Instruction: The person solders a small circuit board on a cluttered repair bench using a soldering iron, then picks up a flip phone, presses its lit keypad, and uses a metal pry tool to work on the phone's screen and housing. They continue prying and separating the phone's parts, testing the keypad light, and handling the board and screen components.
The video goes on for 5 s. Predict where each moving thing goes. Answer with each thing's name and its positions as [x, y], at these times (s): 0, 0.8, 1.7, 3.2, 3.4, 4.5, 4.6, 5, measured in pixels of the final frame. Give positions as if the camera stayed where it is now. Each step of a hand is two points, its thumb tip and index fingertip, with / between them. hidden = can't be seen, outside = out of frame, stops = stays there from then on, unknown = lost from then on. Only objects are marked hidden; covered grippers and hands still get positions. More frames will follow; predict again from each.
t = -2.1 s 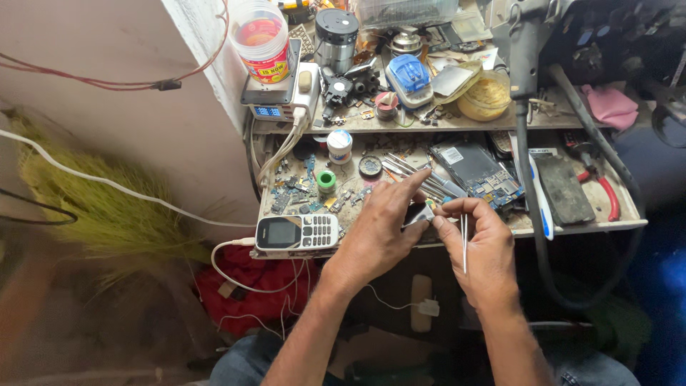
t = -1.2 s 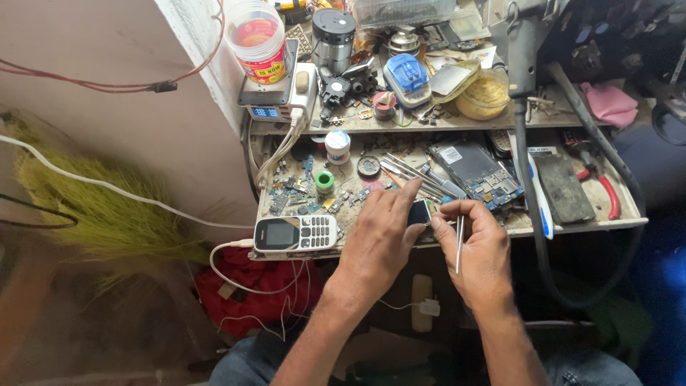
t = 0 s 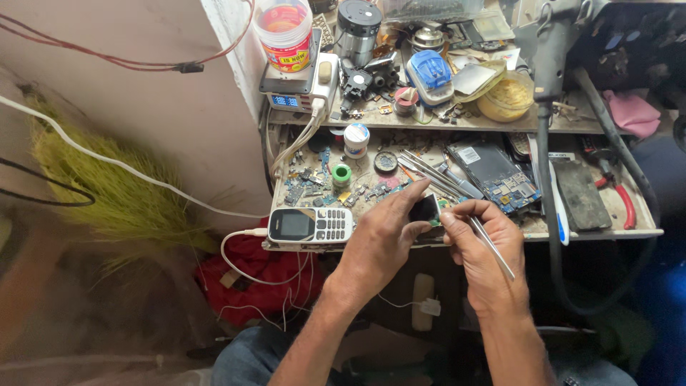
phone circuit board with screen: [424, 212] [427, 211] [427, 204] [413, 186] [412, 187] [398, 192] [398, 188] [391, 187]
metal tweezers: [491, 247] [490, 244] [488, 229] [499, 220] [493, 218] [494, 200] [525, 192] [470, 163]
left hand: [425, 228]/[426, 177] [421, 239]/[420, 177] [432, 220]/[417, 179] [412, 185]/[411, 166] [412, 183]/[411, 167] [420, 188]/[406, 181] [426, 189]/[404, 182] [415, 182]/[394, 172]
right hand: [444, 217]/[453, 212] [448, 212]/[455, 208] [450, 200]/[455, 193] [444, 208]/[436, 202] [438, 211]/[432, 207] [429, 199]/[427, 201] [461, 182]/[449, 182] [416, 152]/[410, 145]

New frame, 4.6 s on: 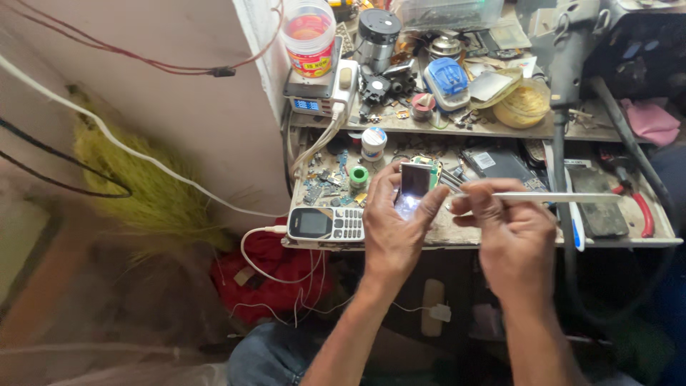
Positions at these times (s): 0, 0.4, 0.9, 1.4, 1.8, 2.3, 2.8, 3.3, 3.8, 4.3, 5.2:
phone circuit board with screen: [414, 191] [408, 190] [378, 157] [345, 120] [365, 65] [367, 21] [365, 18] [360, 20] [356, 25] [356, 32] [365, 40]
metal tweezers: [541, 197] [486, 168] [454, 127] [416, 82] [446, 31] outside outside outside outside [429, 4] [450, 3]
left hand: [442, 193]/[420, 185] [431, 186]/[410, 175] [398, 153]/[379, 147] [363, 116]/[342, 102] [387, 63]/[355, 41] [393, 17]/outside [391, 13]/outside [384, 18]/outside [382, 21]/outside [382, 29]/[346, 4] [389, 37]/[360, 16]
right hand: [477, 186]/[465, 186] [433, 156]/[427, 150] [405, 121]/[397, 116] [368, 79]/[359, 71] [391, 17]/[385, 7] outside outside outside [374, 10]/outside [368, 7]/outside outside

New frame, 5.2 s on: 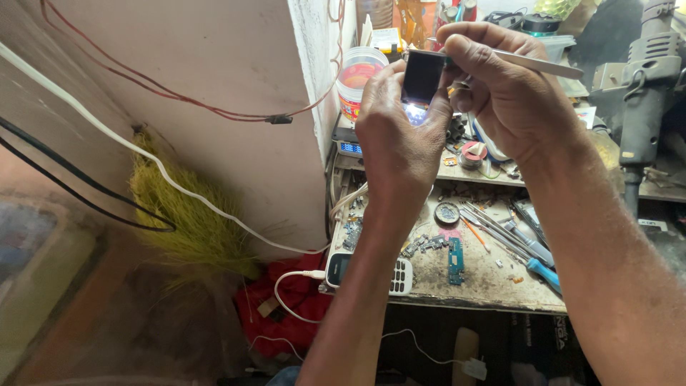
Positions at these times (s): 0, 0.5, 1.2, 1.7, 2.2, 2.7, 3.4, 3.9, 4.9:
phone circuit board with screen: [420, 91] [418, 93] [422, 77] [427, 94] [438, 166] [461, 228] [467, 239] stops
metal tweezers: [514, 60] [507, 57] [505, 45] [511, 71] [526, 150] [553, 231] [541, 250] [531, 244] [576, 274]
left hand: [447, 90]/[418, 69] [445, 90]/[417, 70] [444, 78]/[402, 57] [451, 99]/[426, 91] [461, 167]/[433, 139] [486, 227]/[456, 194] [491, 246]/[464, 206] [490, 245]/[461, 204] [459, 235]/[470, 201]
right hand: [459, 42]/[446, 37] [453, 45]/[440, 38] [451, 33]/[440, 25] [458, 56]/[446, 48] [468, 143]/[470, 114] [491, 209]/[493, 178] [484, 220]/[486, 189] [474, 225]/[485, 183] [523, 216]/[523, 191]

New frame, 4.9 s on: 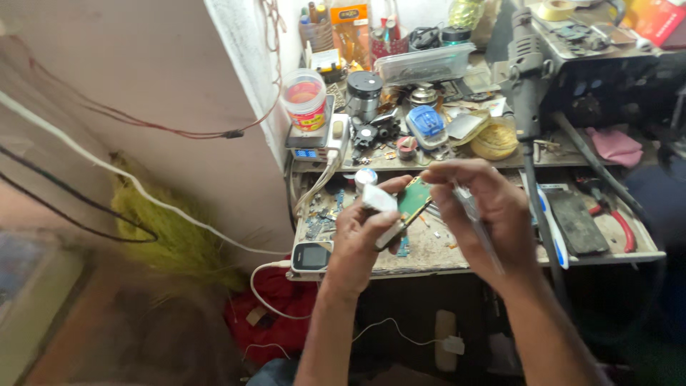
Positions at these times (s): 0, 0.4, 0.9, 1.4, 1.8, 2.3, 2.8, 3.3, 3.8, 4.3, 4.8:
phone circuit board with screen: [401, 210] [402, 220] [407, 221] [424, 218] [420, 239] [419, 282] [426, 303] [428, 306] [415, 307] [417, 307] [410, 305]
metal tweezers: [478, 227] [451, 230] [474, 210] [496, 240] [475, 302] [539, 264] [506, 257] [508, 253] [515, 233] [510, 237] [422, 227]
left hand: [395, 212]/[404, 184] [392, 217]/[405, 197] [383, 205]/[411, 198] [399, 244]/[382, 205] [404, 241]/[399, 211] [407, 262]/[401, 230] [417, 284]/[412, 248] [421, 288]/[416, 252] [407, 287]/[403, 253] [410, 293]/[406, 259] [405, 287]/[403, 254]
right hand: [435, 188]/[433, 167] [416, 198]/[420, 177] [438, 191]/[453, 170] [468, 213]/[486, 192] [451, 268]/[472, 245] [495, 250]/[472, 238] [462, 265]/[466, 247] [464, 270]/[466, 254] [486, 256]/[485, 234] [481, 258]/[481, 246] [428, 247]/[440, 239]

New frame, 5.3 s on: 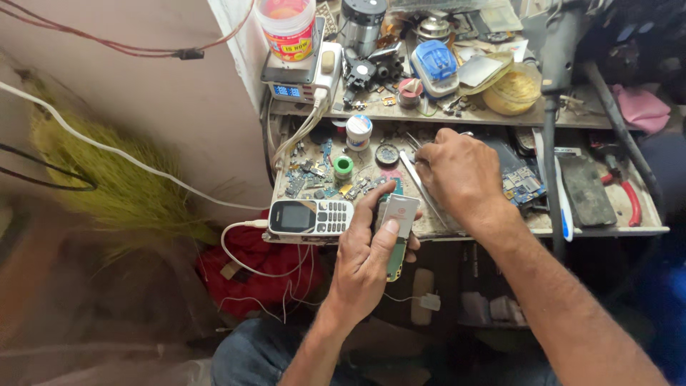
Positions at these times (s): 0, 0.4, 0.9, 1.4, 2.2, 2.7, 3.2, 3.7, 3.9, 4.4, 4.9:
phone circuit board with screen: [397, 237] [397, 241] [399, 241] [400, 242] [401, 240] [404, 245] [402, 248] [409, 251] [406, 248] [399, 249] [400, 249]
double-ended metal pry tool: hidden [421, 144] [511, 92] [509, 159] [517, 161] [492, 159] [529, 158] [449, 199] [448, 200] [423, 289] [453, 295]
left hand: [392, 220]/[394, 183] [390, 223]/[394, 187] [390, 222]/[391, 184] [394, 224]/[393, 185] [398, 225]/[399, 187] [402, 232]/[405, 192] [398, 228]/[401, 191] [407, 236]/[393, 185] [402, 233]/[390, 185] [371, 217]/[392, 185] [395, 249]/[385, 187]
right hand: [418, 166]/[422, 160] [423, 161]/[436, 158] [533, 44]/[521, 47] [545, 136]/[529, 136] [491, 162]/[504, 156] [491, 152]/[486, 146] [542, 141]/[526, 135] [420, 212]/[419, 210] [418, 225]/[418, 206] [407, 305]/[412, 274] [415, 289]/[414, 269]

